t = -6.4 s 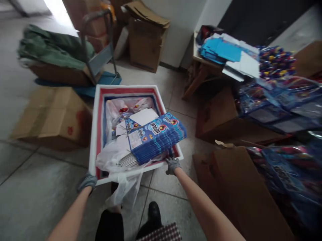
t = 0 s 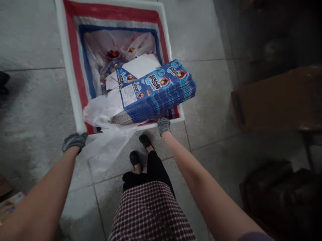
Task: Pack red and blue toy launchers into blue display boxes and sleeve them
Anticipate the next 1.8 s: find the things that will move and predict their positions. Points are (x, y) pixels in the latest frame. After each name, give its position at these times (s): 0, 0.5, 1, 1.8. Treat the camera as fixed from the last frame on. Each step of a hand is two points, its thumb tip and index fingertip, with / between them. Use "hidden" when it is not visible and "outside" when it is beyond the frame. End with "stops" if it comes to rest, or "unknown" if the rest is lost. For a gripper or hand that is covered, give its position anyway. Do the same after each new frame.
white crate with red and blue striped lining, filled with flat blue boxes and bags: (123, 67) (128, 73) (123, 71) (123, 68)
left hand: (87, 134)/(81, 137) (88, 138)/(83, 142) (84, 137)/(78, 141) (73, 134)/(68, 141)

